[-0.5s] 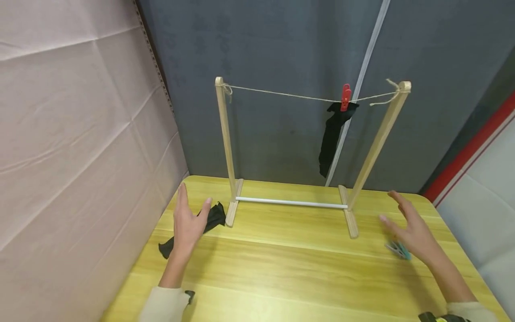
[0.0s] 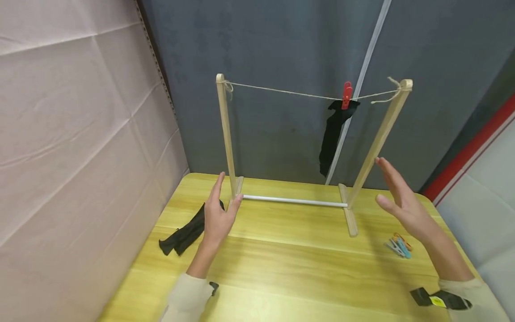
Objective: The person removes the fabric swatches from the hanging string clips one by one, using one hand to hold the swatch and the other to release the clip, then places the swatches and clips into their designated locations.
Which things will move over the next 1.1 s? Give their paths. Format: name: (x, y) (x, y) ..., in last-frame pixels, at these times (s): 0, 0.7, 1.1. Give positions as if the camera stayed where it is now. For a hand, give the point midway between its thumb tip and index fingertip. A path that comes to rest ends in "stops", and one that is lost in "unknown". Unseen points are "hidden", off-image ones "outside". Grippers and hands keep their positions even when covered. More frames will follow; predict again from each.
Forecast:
left hand: (231, 184) (284, 179) (298, 174)
right hand: (382, 178) (376, 139) (371, 122)

